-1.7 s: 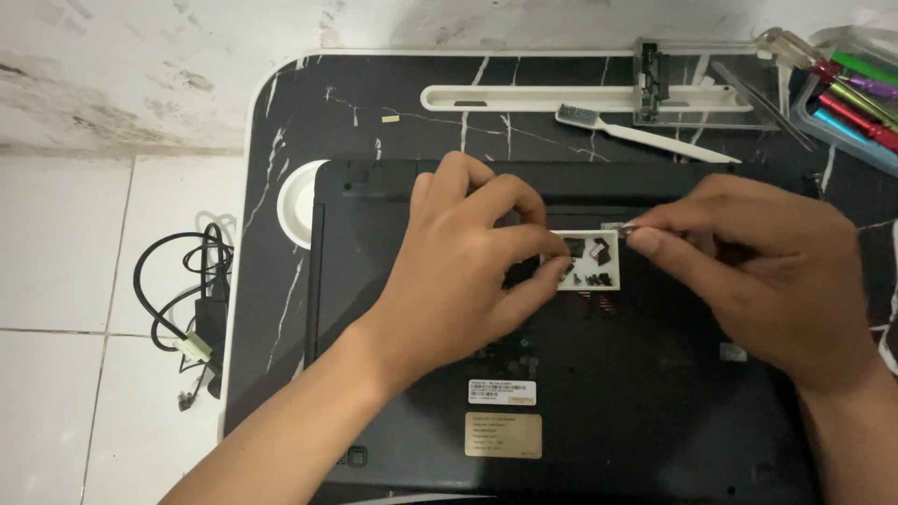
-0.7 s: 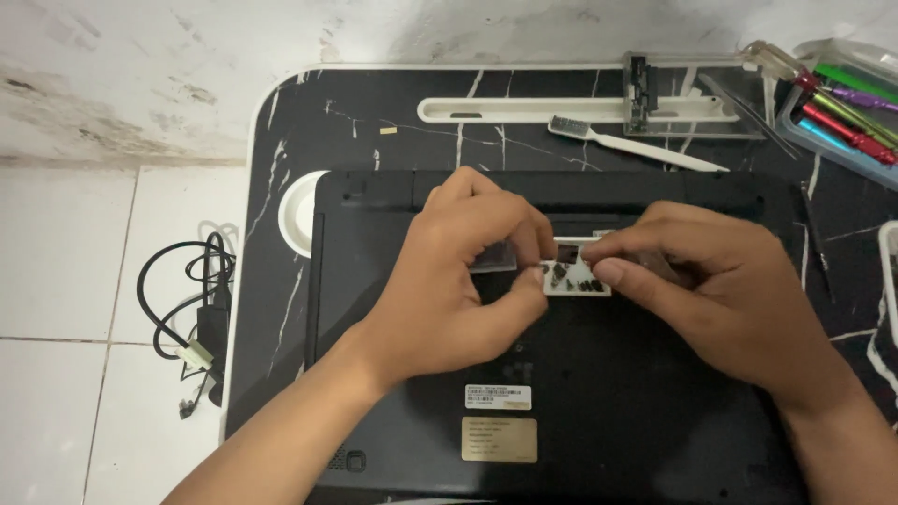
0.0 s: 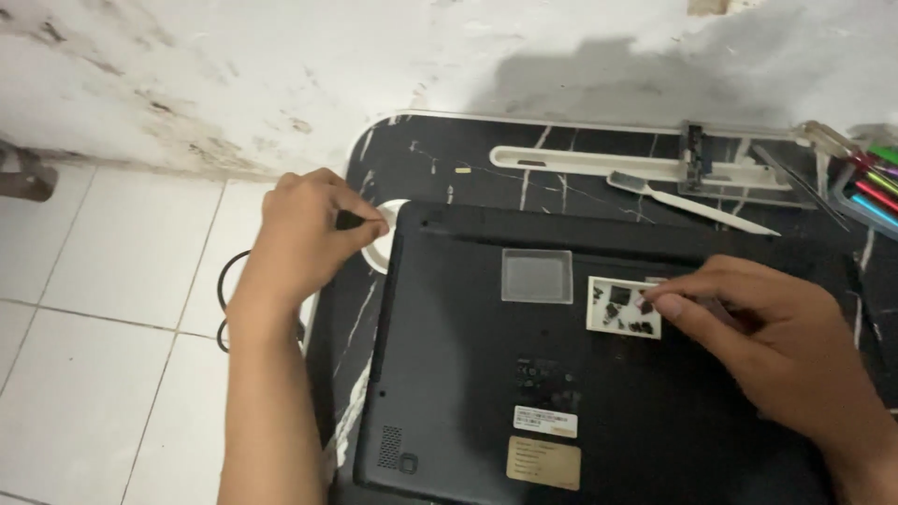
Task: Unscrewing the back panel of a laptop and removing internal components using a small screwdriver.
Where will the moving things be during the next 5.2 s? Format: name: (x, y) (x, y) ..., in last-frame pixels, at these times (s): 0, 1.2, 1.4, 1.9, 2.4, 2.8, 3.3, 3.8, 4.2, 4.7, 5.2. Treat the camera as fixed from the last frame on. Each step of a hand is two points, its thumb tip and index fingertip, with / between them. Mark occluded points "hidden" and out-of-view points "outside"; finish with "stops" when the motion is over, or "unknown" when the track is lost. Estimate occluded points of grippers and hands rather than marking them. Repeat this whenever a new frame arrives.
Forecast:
small white parts box: (624, 307) (624, 307) (624, 307) (624, 307) (624, 307) (624, 307) (624, 307) (624, 307) (648, 310) (653, 311) (641, 305)
clear plastic box lid: (537, 276) (537, 276) (537, 276) (537, 276) hidden hidden hidden hidden hidden hidden (596, 279)
tiny clear zip bag: (713, 309) (675, 325) (675, 331) (661, 314) (651, 307) (645, 303) (642, 277) (635, 295) (630, 308) (642, 308) (642, 305)
small cluster of metal screws: (645, 302) (685, 310) (687, 309) (684, 299) (693, 296) (689, 299) (666, 306) (659, 303) (646, 307) (646, 303) hidden
left hand: (379, 235)/(382, 217) (643, 335)/(650, 314) (635, 338)/(647, 318) (615, 334)/(621, 324) (610, 321)/(605, 312) (617, 307)/(624, 294) (653, 328)/(666, 307) (623, 313)/(631, 301) (608, 311)/(620, 297) (613, 308)/(625, 303) (605, 329)/(638, 298)
right hand: (671, 309)/(656, 308) (661, 351)/(662, 302) (694, 321)/(662, 313) (705, 308)/(698, 276) (704, 303)/(689, 281) (710, 298)/(692, 282) (677, 327)/(666, 291) (658, 335)/(649, 294) (673, 329)/(657, 303) (668, 325)/(656, 305) (671, 358)/(654, 301)

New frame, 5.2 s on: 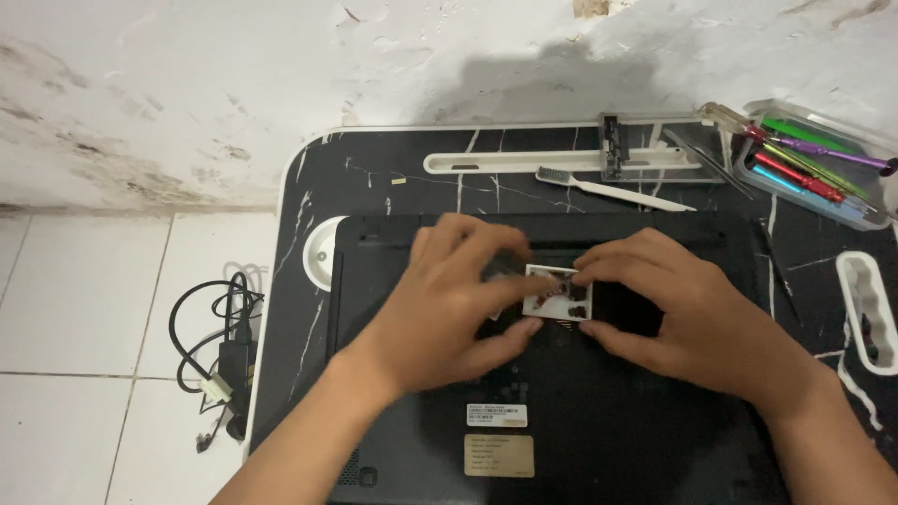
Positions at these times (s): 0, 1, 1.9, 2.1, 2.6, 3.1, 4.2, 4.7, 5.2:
small white parts box: (557, 293) (568, 294) (573, 285) (573, 290) (562, 291) (557, 293) (395, 177) (350, 161) (353, 159)
clear plastic box lid: (501, 276) (559, 288) (567, 286) (568, 291) (560, 292) (556, 293) (395, 175) (350, 159) (353, 158)
left hand: (528, 321)/(552, 287) (587, 318)/(566, 268) (534, 320)/(545, 261) (534, 323)/(544, 263) (537, 331)/(542, 268) (530, 331)/(532, 279) (383, 221)/(375, 151) (360, 188)/(326, 127) (384, 210)/(385, 192)
right hand: (597, 338)/(574, 286) (598, 338)/(585, 284) (580, 325)/(571, 253) (585, 329)/(566, 258) (582, 329)/(558, 281) (586, 329)/(555, 286) (571, 320)/(559, 247) (651, 246)/(649, 213) (828, 203)/(837, 191)

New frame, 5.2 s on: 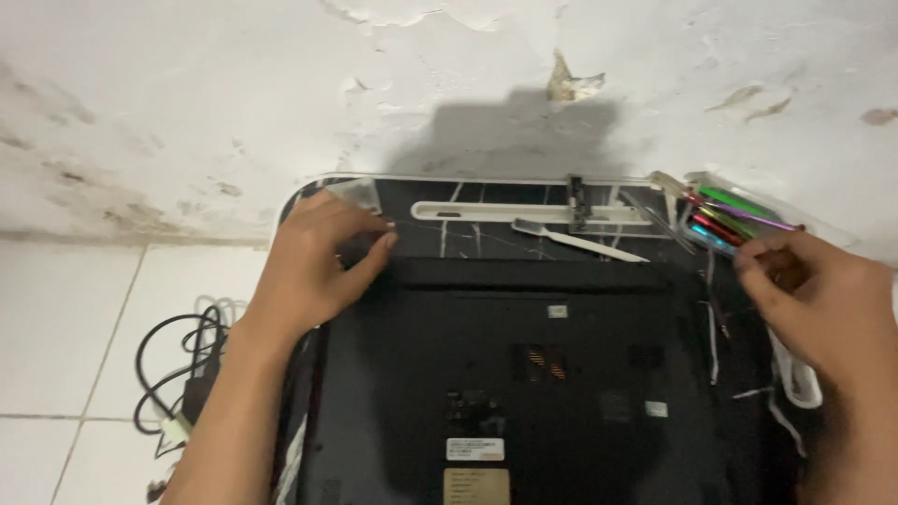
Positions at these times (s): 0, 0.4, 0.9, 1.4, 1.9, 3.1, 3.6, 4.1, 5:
thin black screwdriver: (717, 309) (714, 292) (811, 252) (749, 235) (745, 237) (724, 255) (736, 251) (726, 248) (728, 253)
left hand: (386, 246)/(388, 230) (389, 269)/(392, 258) (407, 283)/(403, 260) (445, 291)/(434, 258) (446, 291)/(434, 260) (438, 288)/(426, 259) stops
right hand: (751, 266)/(758, 257) (721, 321)/(731, 304) (804, 267)/(873, 202) (741, 258)/(817, 221) (741, 259)/(806, 228) (711, 261)/(751, 235) (727, 258)/(769, 243) (730, 257)/(761, 230) (733, 255)/(776, 238)

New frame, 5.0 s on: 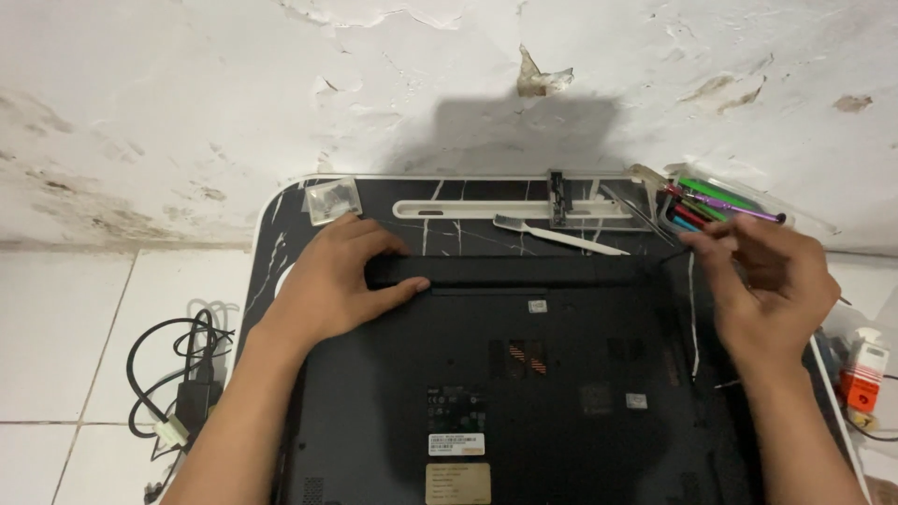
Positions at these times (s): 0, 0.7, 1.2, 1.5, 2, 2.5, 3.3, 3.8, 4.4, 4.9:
thin black screwdriver: (697, 244) (706, 235) (710, 239) (715, 238) (716, 238) (717, 238) (717, 238) (710, 240) (710, 235) (727, 265)
right hand: (708, 246)/(747, 227) (716, 243)/(748, 220) (717, 242)/(756, 226) (724, 243)/(765, 223) (718, 243)/(762, 221) (717, 243)/(761, 223) (717, 244)/(759, 223) (706, 242)/(747, 220) (723, 240)/(764, 214) (730, 278)/(773, 248)

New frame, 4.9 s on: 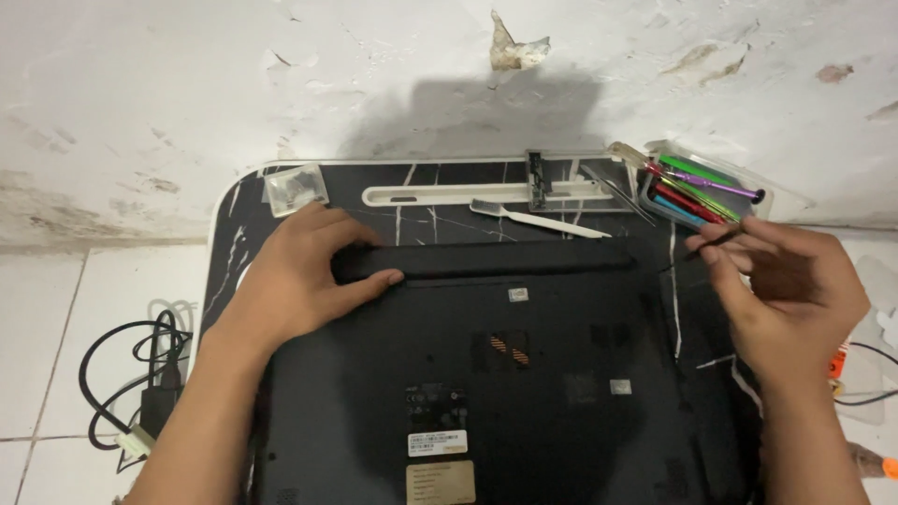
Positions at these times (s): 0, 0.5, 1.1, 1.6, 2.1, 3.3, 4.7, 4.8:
left hand: (388, 281)/(376, 250) (391, 279)/(375, 252) (392, 279)/(378, 250) (394, 278)/(380, 250) (393, 280)/(377, 250) (410, 286)/(398, 237) (543, 353)/(547, 345) (524, 345)/(523, 335)
right hand: (710, 260)/(753, 228) (707, 258)/(746, 228) (703, 260)/(741, 233) (702, 262)/(736, 236) (705, 254)/(744, 227) (713, 259)/(764, 234) (694, 264)/(744, 229) (702, 262)/(752, 221)

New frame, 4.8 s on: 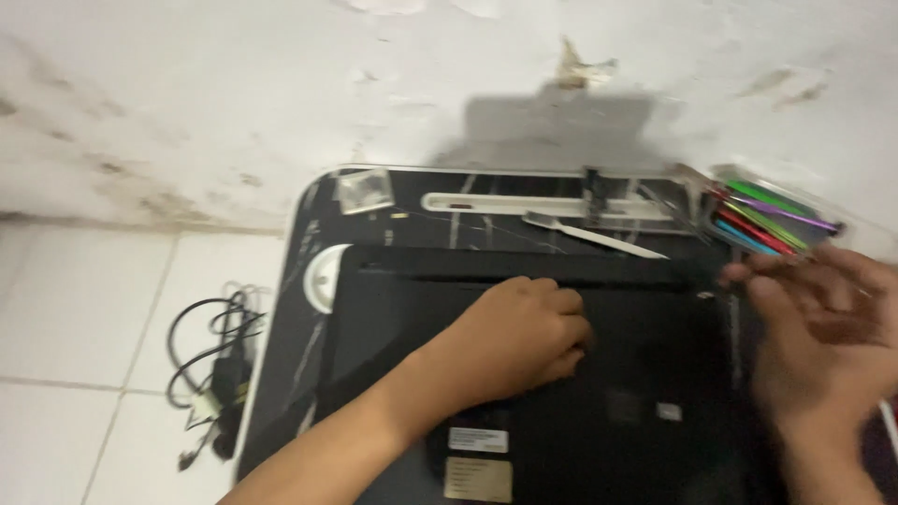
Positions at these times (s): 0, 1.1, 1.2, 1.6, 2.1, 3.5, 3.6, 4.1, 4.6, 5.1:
black laptop: (525, 389) (525, 389) (525, 389) (525, 389) (525, 389) (525, 389) (525, 389) (568, 406) (579, 414) (579, 414)
thin black screwdriver: (761, 271) (754, 267) (752, 268) (700, 302) hidden (651, 237) (712, 229) (715, 248) (734, 239) (631, 284)
left hand: (571, 352)/(570, 342) (306, 272)/(302, 275) (309, 272)/(300, 281) (505, 305)/(509, 303) (335, 331)/(336, 325) (571, 242)/(572, 243) (556, 266)/(548, 263) (531, 237)/(537, 218) (599, 259)/(596, 251) (583, 292)/(584, 293)
right hand: (765, 287)/(825, 249) (763, 280)/(782, 251) (765, 284)/(807, 244) (715, 313)/(743, 258) (762, 332)/(753, 298) (668, 208)/(649, 222) (745, 203)/(733, 262) (641, 297)/(718, 290) (801, 187)/(727, 229) (655, 261)/(622, 275)

